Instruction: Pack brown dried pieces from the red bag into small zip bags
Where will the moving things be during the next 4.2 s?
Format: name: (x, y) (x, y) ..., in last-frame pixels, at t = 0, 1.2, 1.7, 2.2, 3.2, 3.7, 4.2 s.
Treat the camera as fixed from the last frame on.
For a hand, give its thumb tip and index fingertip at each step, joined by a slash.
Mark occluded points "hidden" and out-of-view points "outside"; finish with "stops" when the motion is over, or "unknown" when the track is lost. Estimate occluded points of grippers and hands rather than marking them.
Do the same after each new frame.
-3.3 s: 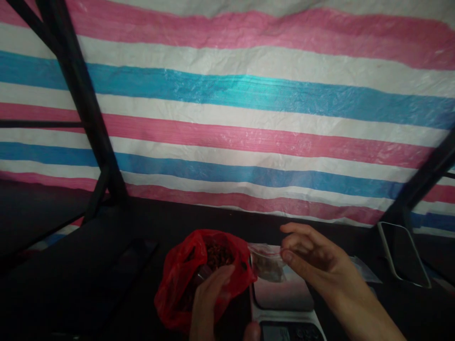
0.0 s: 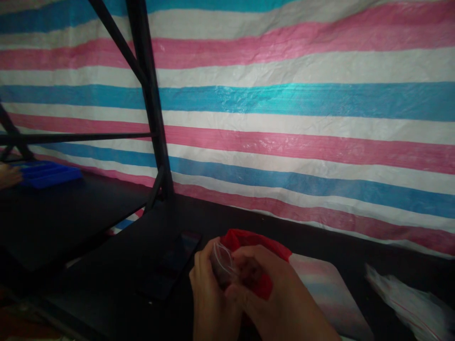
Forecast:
small clear zip bag: (224, 264) (320, 286) (320, 286) (315, 285) (295, 289) (289, 284) (297, 283)
right hand: (235, 279)/(225, 265) (347, 252)/(337, 252) (338, 261)/(330, 260) (330, 281)/(323, 264) (305, 269)/(304, 244) (295, 266)/(291, 236) (296, 269)/(294, 238)

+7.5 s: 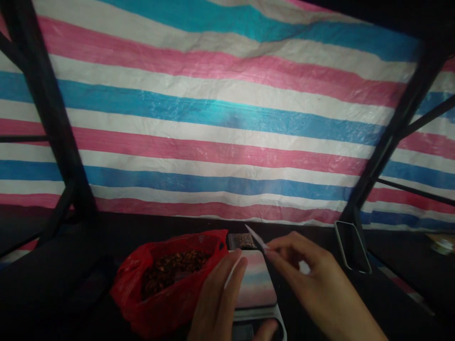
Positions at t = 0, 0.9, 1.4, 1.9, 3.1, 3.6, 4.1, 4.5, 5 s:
small clear zip bag: (257, 239) (210, 302) (169, 299) (135, 296) (145, 276) (166, 277) (161, 279) (126, 280) (137, 288)
small clear plastic scoop cup: hidden hidden hidden hidden (183, 258) (173, 266) (168, 270) (183, 268) (175, 269)
left hand: (251, 303)/(242, 260) (198, 295)/(214, 271) unknown
right hand: (269, 254)/(265, 258) (211, 315)/(198, 294) (193, 257)/(184, 253) (198, 281)/(183, 275) (185, 263)/(178, 253) (178, 277)/(157, 266) (182, 272)/(143, 270) (196, 267)/(177, 261) (189, 277)/(173, 266)

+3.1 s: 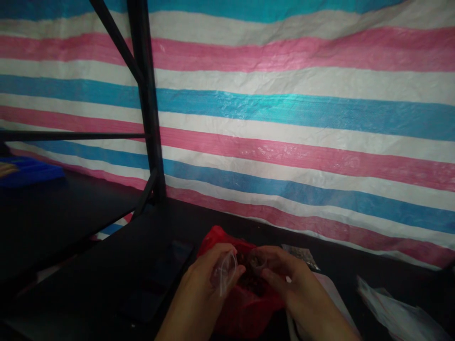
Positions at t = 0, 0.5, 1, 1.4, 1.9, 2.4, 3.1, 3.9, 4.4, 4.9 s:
small clear zip bag: (225, 271) (235, 274) (238, 278) (209, 270) (215, 279) (229, 265) (244, 247) (200, 251) (204, 258) (207, 256)
small clear plastic scoop cup: (257, 262) (247, 267) (249, 273) (251, 270) (238, 266) (232, 261) (255, 242) (234, 258) (233, 270) (238, 256)
left hand: (242, 266)/(240, 261) (238, 277)/(249, 264) (256, 284)/(260, 264) (228, 256)/(229, 260) (229, 253)/(227, 275) unknown
right hand: (259, 267)/(249, 254) (252, 281)/(231, 263) (259, 278)/(227, 266) (263, 273)/(243, 260) (252, 279)/(235, 262) (239, 267)/(232, 260) (261, 251)/(240, 239) (246, 269)/(228, 259) (243, 279)/(230, 269) (248, 268)/(242, 252)

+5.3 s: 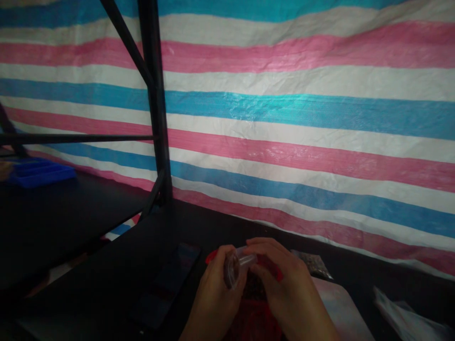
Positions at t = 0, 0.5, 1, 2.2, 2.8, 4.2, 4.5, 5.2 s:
small clear zip bag: (232, 268) (229, 264) (246, 261) (222, 322) outside (245, 284) (237, 282) (217, 283)
small clear plastic scoop cup: (247, 258) (254, 273) (266, 279) (276, 294) (262, 310) (258, 278) (257, 263) (251, 282)
left hand: (245, 261)/(242, 259) (235, 252)/(235, 243) (241, 262)/(250, 245) (220, 307)/(239, 304) (221, 332)/(244, 324) (257, 280)/(254, 271) (252, 275)/(247, 268) (237, 279)/(228, 278)
right hand: (255, 264)/(239, 258) (265, 279)/(249, 267) (282, 285)/(262, 274) (294, 296)/(265, 292) (278, 317)/(252, 300) (272, 290)/(241, 278) (275, 278)/(244, 258) (261, 306)/(248, 292)

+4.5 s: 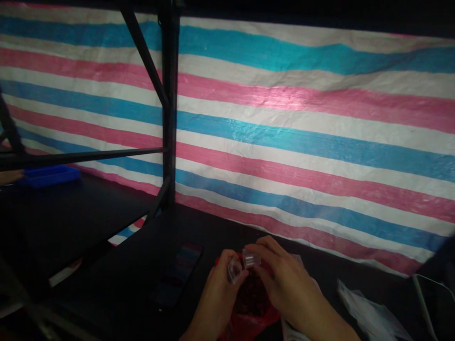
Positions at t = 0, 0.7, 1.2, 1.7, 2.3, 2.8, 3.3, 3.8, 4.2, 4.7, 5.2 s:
small clear zip bag: (235, 272) (220, 273) (228, 268) (238, 272) (239, 273) (224, 273) (236, 275) (238, 266) (248, 272) (250, 267) (252, 272)
small clear plastic scoop cup: (250, 258) (244, 275) (253, 274) (252, 266) (255, 263) (250, 293) (251, 291) (251, 288) hidden hidden hidden
left hand: (246, 267)/(242, 262) (235, 270)/(228, 270) (242, 263)/(235, 258) (250, 268)/(246, 264) (250, 268)/(246, 265) (237, 265)/(231, 260) (249, 271)/(245, 261) (250, 261)/(246, 251) (256, 261)/(248, 257) (252, 250)/(255, 255) (252, 254)/(259, 259)
right hand: (262, 268)/(241, 254) (252, 291)/(242, 282) (259, 283)/(246, 271) (259, 269)/(240, 260) (260, 265)/(245, 254) (260, 281)/(245, 269) (252, 279)/(243, 258) (260, 265)/(250, 254) (254, 262)/(249, 247) (261, 251)/(262, 244) (260, 255)/(266, 240)

